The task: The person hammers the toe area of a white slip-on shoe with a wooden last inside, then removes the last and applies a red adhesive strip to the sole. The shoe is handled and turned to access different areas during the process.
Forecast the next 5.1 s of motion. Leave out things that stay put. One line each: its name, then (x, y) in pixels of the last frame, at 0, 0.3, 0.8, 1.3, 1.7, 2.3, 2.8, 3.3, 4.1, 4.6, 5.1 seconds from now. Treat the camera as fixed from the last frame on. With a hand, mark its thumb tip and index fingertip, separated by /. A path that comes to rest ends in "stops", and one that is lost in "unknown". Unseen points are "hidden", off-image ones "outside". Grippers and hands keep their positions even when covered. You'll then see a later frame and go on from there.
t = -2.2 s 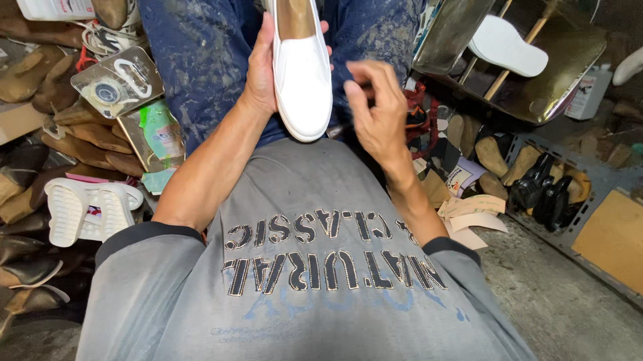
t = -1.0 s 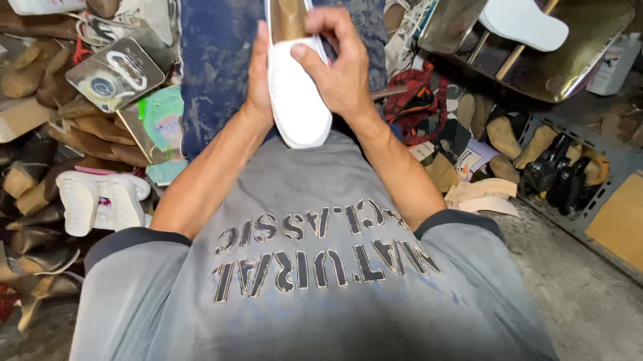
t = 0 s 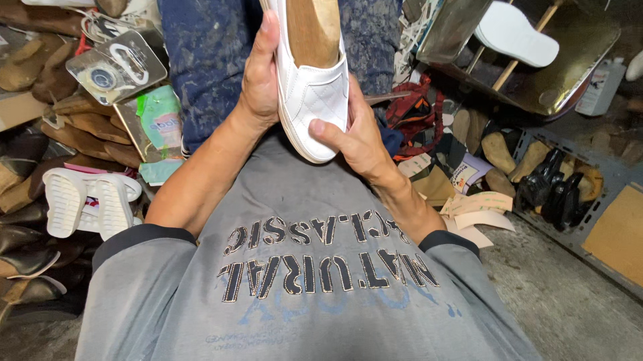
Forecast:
white slip-on shoe with wooden last: (312, 62) (309, 62) (288, 37) (286, 23) (292, 22) (300, 17) (302, 20) (272, 42) (307, 82) (304, 43) (308, 29)
cobbler's hammer with wooden handle: (378, 100) (378, 100) (378, 100) (378, 100) (378, 100) (378, 100) (378, 100) (378, 100) (378, 100) (378, 100) (414, 72)
left hand: (271, 23)/(319, 7) (267, 22)/(315, 8) outside outside outside outside (300, 44)/outside (218, 0)/outside (279, 49)/(334, 30) (288, 23)/(278, 12) outside
right hand: (315, 128)/(325, 78) (324, 118)/(325, 78) (413, 80)/(413, 56) (312, 127)/(343, 59) (316, 138)/(327, 97) (393, 97)/(399, 73) (296, 95)/outside (453, 79)/(426, 65) (387, 58)/outside (386, 114)/(395, 112) (392, 98)/(398, 92)

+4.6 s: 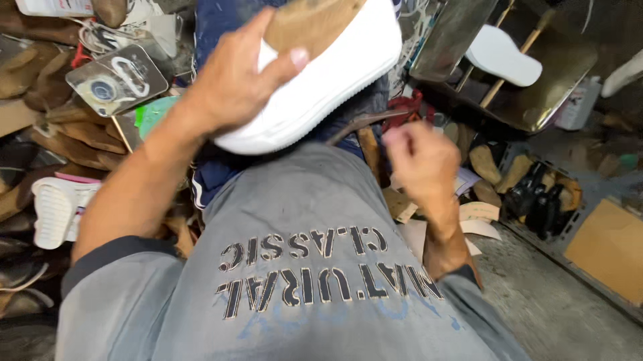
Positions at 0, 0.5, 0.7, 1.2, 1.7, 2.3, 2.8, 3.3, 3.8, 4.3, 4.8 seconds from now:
white slip-on shoe with wooden last: (316, 72) (317, 54) (309, 53) (303, 52) (317, 32) (312, 30) (310, 32) (329, 24) (339, 26) (368, 19) (306, 60)
cobbler's hammer with wooden handle: (366, 130) (418, 100) (384, 67) (405, 58) (482, 11) (396, 72) (461, 8) (468, 29) (474, 30) (501, 3) (474, 116)
left hand: (304, 55)/(291, 41) (299, 23)/(317, 14) (294, 23)/(301, 14) (296, 7)/(286, 8) (317, 39)/outside (332, 85)/outside (337, 83)/outside (348, 66)/outside (351, 74)/outside (348, 79)/outside (337, 137)/(286, 11)
right hand: (388, 135)/(396, 132) (397, 123)/(402, 117) (362, 81)/(357, 53) (387, 59)/(387, 34) (456, 30)/(453, 27) (380, 71)/(372, 47) (424, 28)/(419, 9) (431, 37)/(428, 16) (455, 15)/outside (479, 10)/(468, 23) (470, 140)/(443, 139)

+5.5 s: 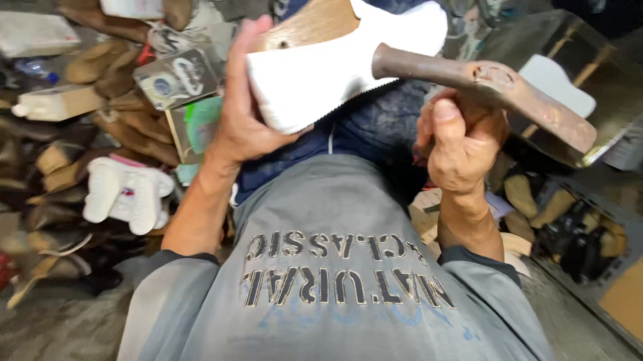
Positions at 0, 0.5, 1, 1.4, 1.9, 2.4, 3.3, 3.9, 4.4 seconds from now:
white slip-on shoe with wooden last: (342, 58) (353, 68) (349, 76) (374, 72) (375, 63) (368, 58) (391, 52) stops
cobbler's hammer with wooden handle: (482, 88) (443, 117) (528, 77) (522, 118) (461, 82) (477, 44) (463, 84) (479, 88) (469, 112)
left hand: (309, 126)/(243, 34) (320, 114)/(285, 51) (307, 133)/(262, 50) (348, 120)/(349, 89) (383, 99)/(367, 66) (383, 97)/(367, 70) (395, 73)/(380, 53) (396, 70)/(380, 56) (392, 69)/(376, 54)
right hand: (442, 101)/(428, 114) (415, 114)/(417, 108) (490, 85)/(481, 93) (497, 120)/(484, 127) (441, 93)/(432, 115) (451, 58)/(450, 89) (442, 95)/(431, 117) (449, 96)/(435, 114) (449, 109)/(448, 117)

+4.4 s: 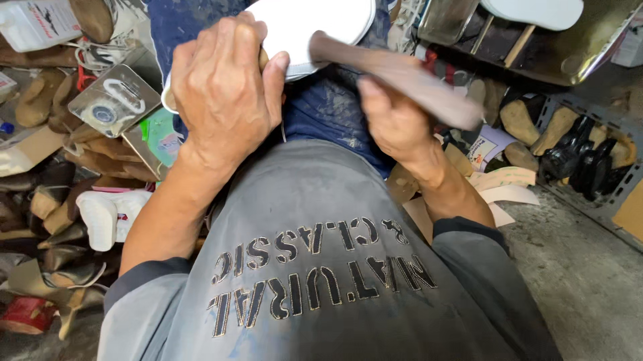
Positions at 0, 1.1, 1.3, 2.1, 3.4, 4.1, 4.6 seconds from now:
white slip-on shoe with wooden last: (275, 38) (267, 52) (267, 55) (267, 50) (286, 57) (277, 56) (279, 51)
cobbler's hammer with wooden handle: (400, 80) (427, 76) (400, 70) outside (386, 66) (367, 85) (407, 85)
left hand: (282, 60)/(261, 45) (294, 79)/(272, 52) (293, 81)/(271, 56) (298, 86)/(276, 60) (285, 68)/(268, 59) (282, 62)/(267, 56) (265, 37)/(248, 49)
right hand: (374, 83)/(379, 89) (396, 76)/(398, 66) (383, 67)/(381, 48) (386, 34)/outside (364, 85)/(365, 68) (348, 97)/(354, 86) (378, 97)/(372, 86)

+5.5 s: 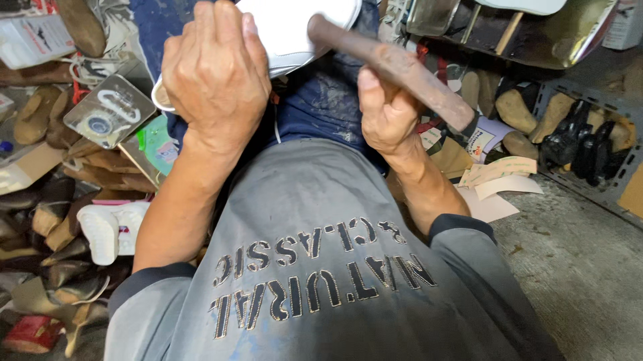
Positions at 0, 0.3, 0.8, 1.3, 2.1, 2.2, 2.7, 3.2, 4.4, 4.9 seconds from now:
white slip-on shoe with wooden last: (266, 35) (264, 41) (262, 44) (256, 48) (253, 54) (253, 51) (243, 55) (204, 36) (239, 63) (233, 59)
cobbler's hammer with wooden handle: (396, 72) (431, 51) (365, 78) (344, 100) (320, 89) (324, 81) (325, 86) (335, 142) (265, 162) (265, 162)
left hand: (247, 23)/(234, 39) (259, 46)/(245, 53) (264, 54)/(249, 57) (265, 57)/(247, 61) (269, 63)/(252, 59) (271, 63)/(254, 58) (273, 98)/(264, 88) (204, 83)/(185, 40) (198, 45)/(251, 22) (186, 40)/(248, 20)
right hand: (359, 79)/(371, 57) (399, 71)/(398, 75) (354, 83)/(361, 72) (350, 95)/(354, 80) (362, 76)/(370, 54) (359, 71)/(366, 49) (362, 70)/(363, 40) (344, 144)/(363, 150) (252, 119)/(268, 58) (267, 104)/(269, 62)

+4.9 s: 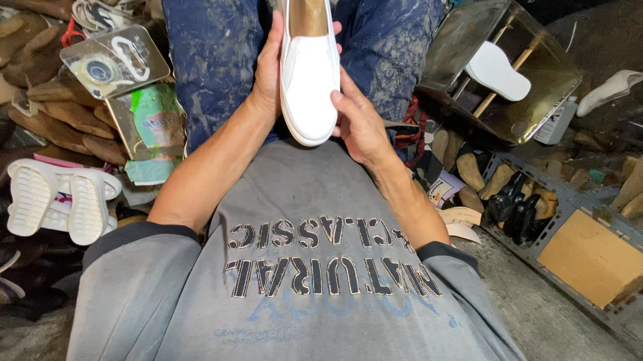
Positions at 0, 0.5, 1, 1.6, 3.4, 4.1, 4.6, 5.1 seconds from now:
white slip-on shoe with wooden last: (308, 52) (304, 39) (304, 46) (344, 30) (361, 26) (358, 30) (351, 61) (344, 22)
cobbler's hammer with wooden handle: (394, 125) (394, 125) (394, 125) (394, 125) (421, 60) (446, 93) (383, 136) (383, 133)
left hand: (277, 22)/(331, 25) (264, 15)/(326, 24) (271, 16)/(318, 21) (266, 18)/(309, 10) (265, 10)/outside (257, 15)/outside (301, 67)/(324, 77) outside
right hand: (332, 98)/(331, 65) (379, 40)/(417, 0) (362, 58)/(402, 13) (374, 74)/(401, 31) (386, 79)/(389, 58) (426, 102)/(426, 106) (367, 158)/(380, 165) (369, 146)/(385, 163)

